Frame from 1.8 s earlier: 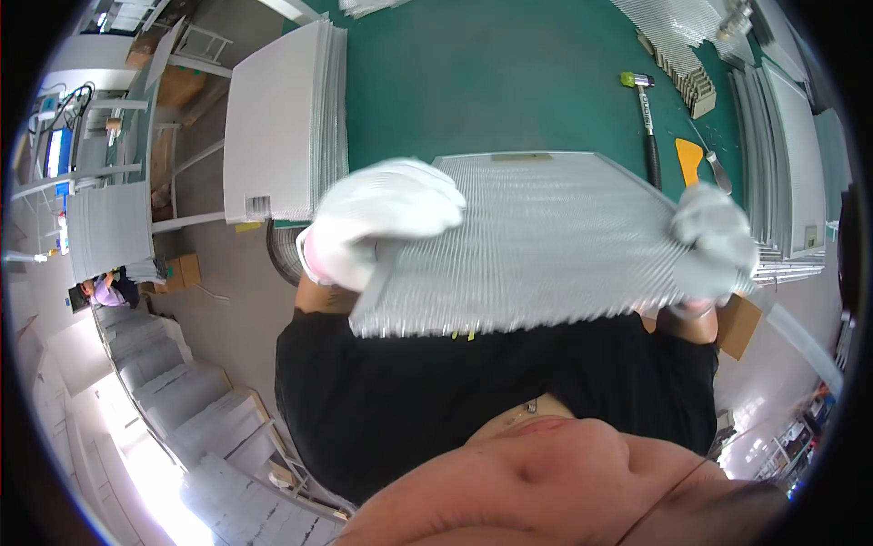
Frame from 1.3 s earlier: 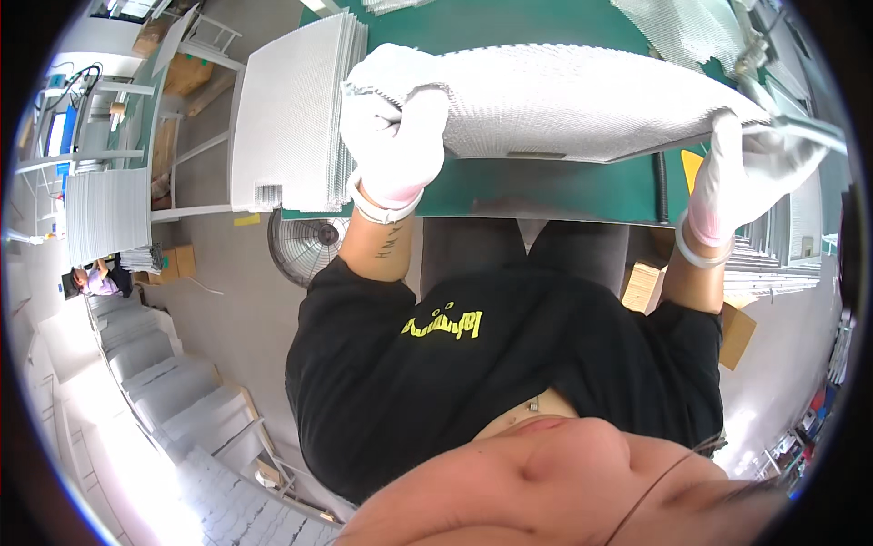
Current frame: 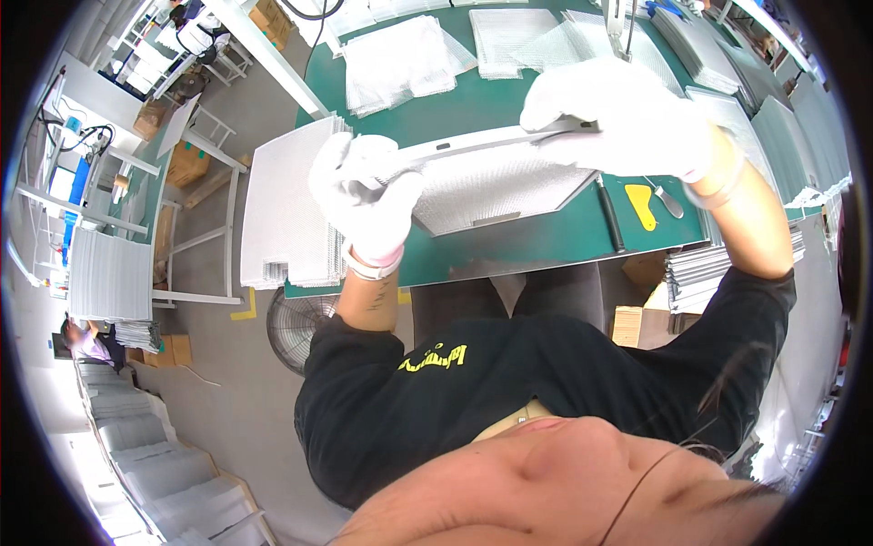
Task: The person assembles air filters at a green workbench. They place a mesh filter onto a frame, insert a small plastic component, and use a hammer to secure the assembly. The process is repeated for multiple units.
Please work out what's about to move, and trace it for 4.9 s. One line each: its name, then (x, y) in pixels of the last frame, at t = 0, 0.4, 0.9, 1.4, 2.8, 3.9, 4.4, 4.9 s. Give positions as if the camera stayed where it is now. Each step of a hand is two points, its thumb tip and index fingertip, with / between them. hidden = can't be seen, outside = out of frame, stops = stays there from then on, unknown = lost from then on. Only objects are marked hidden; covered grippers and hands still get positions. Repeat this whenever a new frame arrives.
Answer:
framed mesh filter panel: (491, 184) (479, 171) (465, 169) (467, 172) (438, 146) (437, 158) (435, 147) (436, 144)
aluminum frame strip: (484, 138) (451, 117) (437, 116) (443, 121) hidden hidden hidden hidden
black-handled mallet: (606, 205) (606, 205) (606, 205) (606, 205) (681, 161) (618, 184) stops
power drill on gray swing arm: (621, 16) (621, 16) (621, 16) (621, 16) (621, 16) (621, 16) (596, 27) (558, 45)
left hand: (400, 165)/(345, 136) (397, 141)/(354, 135) (372, 145)/(348, 125) (376, 146)/(351, 129) (575, 147)/(571, 90) (570, 149)/(562, 137) (573, 126)/(561, 128) (571, 135)/(566, 133)
right hand: (561, 136)/(519, 116) (539, 121)/(482, 108) (545, 120)/(483, 107) (535, 126)/(488, 113) (693, 238)/(698, 183) (645, 131)/(666, 84) unknown

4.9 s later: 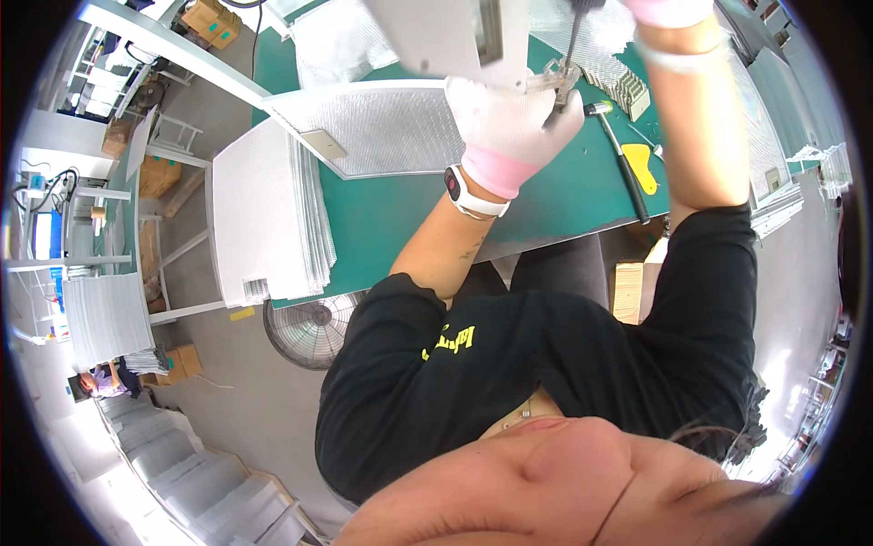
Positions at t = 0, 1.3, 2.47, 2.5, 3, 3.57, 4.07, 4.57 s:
framed mesh filter panel: (400, 130) (386, 134) (572, 260) (571, 262) (577, 276) (462, 245) (595, 272) (541, 244)
power drill on gray swing arm: (566, 16) (580, 28) (644, 102) (641, 110) (644, 125) (654, 140) (652, 107) hidden
left hand: (560, 101)/(554, 100) (559, 153)/(542, 152) (551, 260)/(540, 238) (552, 262)/(541, 239) (558, 276)/(557, 249) (571, 280)/(575, 255) (566, 277)/(556, 266) (526, 214)/(526, 197)

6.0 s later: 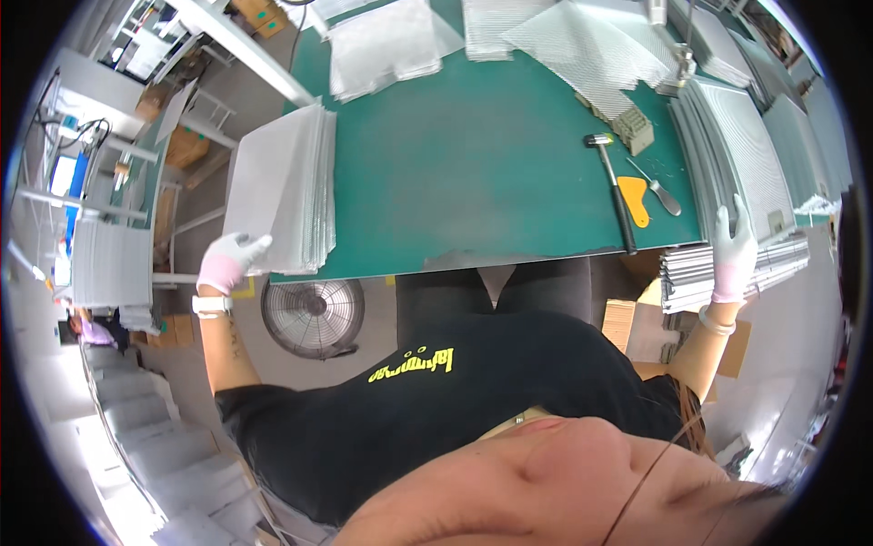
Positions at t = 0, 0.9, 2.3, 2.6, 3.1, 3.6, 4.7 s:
notched fine mesh sheet: (270, 184) (463, 181) (467, 180) hidden hidden hidden hidden
notched metal mesh sheet: (385, 48) (375, 45) (464, 162) (470, 174) (468, 178) (469, 174) (474, 179)
notched coarse mesh sheet: (587, 48) (587, 48) (587, 48) (587, 48) (587, 48) (577, 60) (521, 21)
left hand: (258, 234)/(234, 231) (392, 67)/(369, 75) (434, 218)/(391, 183) (439, 218)/(400, 185) (437, 221)/(399, 188) (433, 216)/(425, 184) outside
right hand: (728, 208)/(740, 191) (504, 192)/(495, 160) (534, 213)/(553, 166) (531, 216)/(547, 175) (529, 217)/(536, 182) (601, 119)/(601, 91) (609, 106)/(601, 67)

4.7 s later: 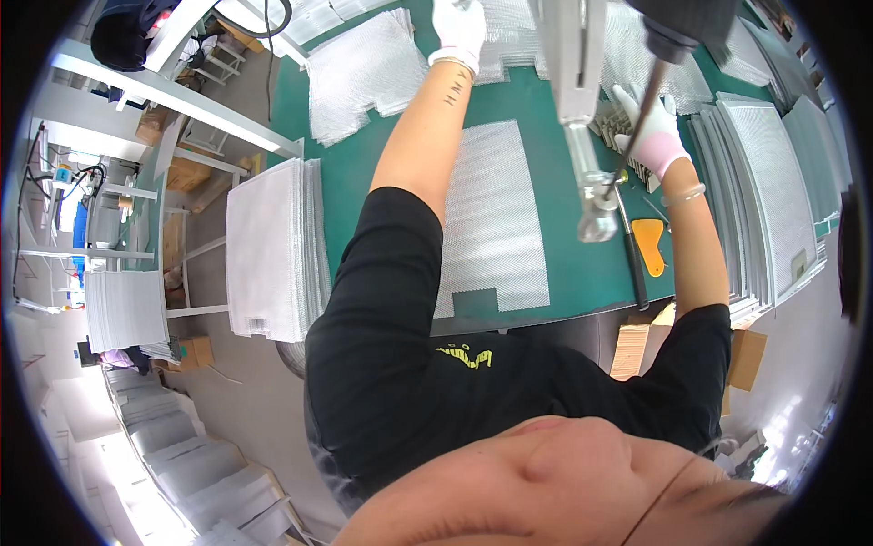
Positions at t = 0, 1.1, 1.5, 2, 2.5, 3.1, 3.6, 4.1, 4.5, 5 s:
notched coarse mesh sheet: (539, 41) (485, 121) (460, 219) (474, 221) (478, 219) (483, 222) (483, 222) (483, 222) (483, 222) hidden
notched metal mesh sheet: hidden hidden hidden hidden hidden (527, 56) (501, 43) (472, 75) (415, 248) (442, 265)
left hand: (491, 7)/outside (417, 139)/(378, 99) (434, 269)/(409, 237) (450, 268)/(425, 238) (449, 269)/(427, 238) (454, 273)/(437, 245) (455, 274)/(440, 248) (347, 226)/(352, 195) (412, 276)/(372, 239) (430, 293)/(405, 262)
right hand: (636, 138)/(629, 92) (594, 122)/(606, 79) (533, 274)/(553, 225) (532, 271)/(553, 228) (531, 272)/(551, 228) (452, 71)/(463, 59) (406, 13)/outside (478, 29)/(474, 5) (558, 263)/(598, 200) (550, 291)/(551, 254)

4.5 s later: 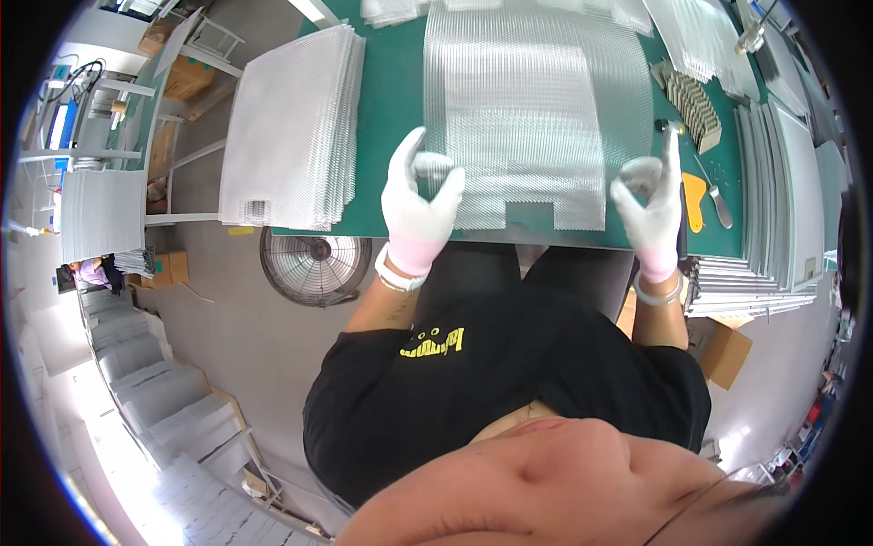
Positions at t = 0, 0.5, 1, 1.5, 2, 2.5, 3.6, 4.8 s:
notched metal mesh sheet: (537, 98) (543, 141) (529, 138) (530, 137) (541, 142) (541, 142) hidden hidden
notched coarse mesh sheet: (696, 34) (696, 34) (696, 34) (696, 34) (717, 72) (649, 108) (523, 133) (527, 154)
left hand: (455, 175)/(412, 126) (466, 201)/(439, 163) (470, 201)/(443, 166) (467, 200)/(440, 166) (469, 188)/(462, 148) (537, 164)/(558, 131) (488, 185)/(461, 146) (490, 218)/(480, 174)
right hand: (617, 182)/(664, 127) (600, 213)/(607, 174) (582, 201)/(591, 170) (580, 201)/(589, 171) (695, 63)/(694, 34) (632, 172)/(621, 139) (582, 178)/(599, 142) (713, 145)/(716, 128)

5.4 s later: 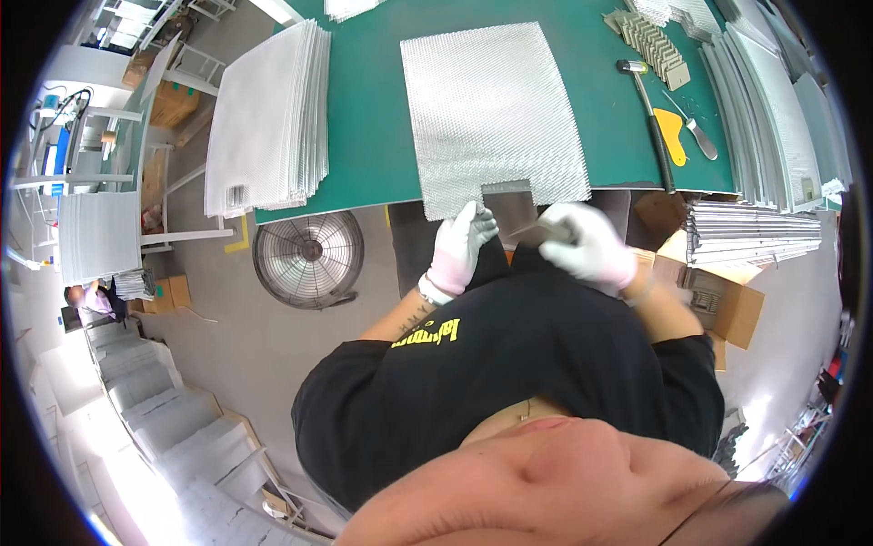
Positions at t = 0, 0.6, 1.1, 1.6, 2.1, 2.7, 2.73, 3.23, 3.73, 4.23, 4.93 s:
notched coarse mesh sheet: (491, 116) (493, 115) (493, 117) (489, 117) (490, 117) (492, 120) (492, 120) (508, 150) (510, 151) (514, 145) (519, 116)
gray plastic latch: (546, 231) (506, 223) (510, 216) (505, 220) (505, 218) (511, 213) (510, 212) (560, 238) (555, 239) (553, 232) (539, 185)
left hand: (467, 206)/(483, 211) (466, 204)/(487, 209) (474, 207)/(487, 211) (493, 213)/(504, 222) (488, 211)/(504, 214) (503, 252)/(511, 246) (500, 251)/(511, 251) (564, 217)/(575, 175) (554, 212)/(571, 181) (548, 207)/(571, 179) (533, 157)/(554, 135)
right hand: (552, 237)/(550, 214) (506, 229)/(507, 227) (513, 213)/(505, 218) (544, 196)/(538, 216) (537, 198)/(533, 215) (522, 213)/(506, 216) (521, 211)/(501, 214) (580, 215)/(562, 215) (570, 214)/(558, 212) (553, 217)/(549, 213) (528, 225)/(521, 226)

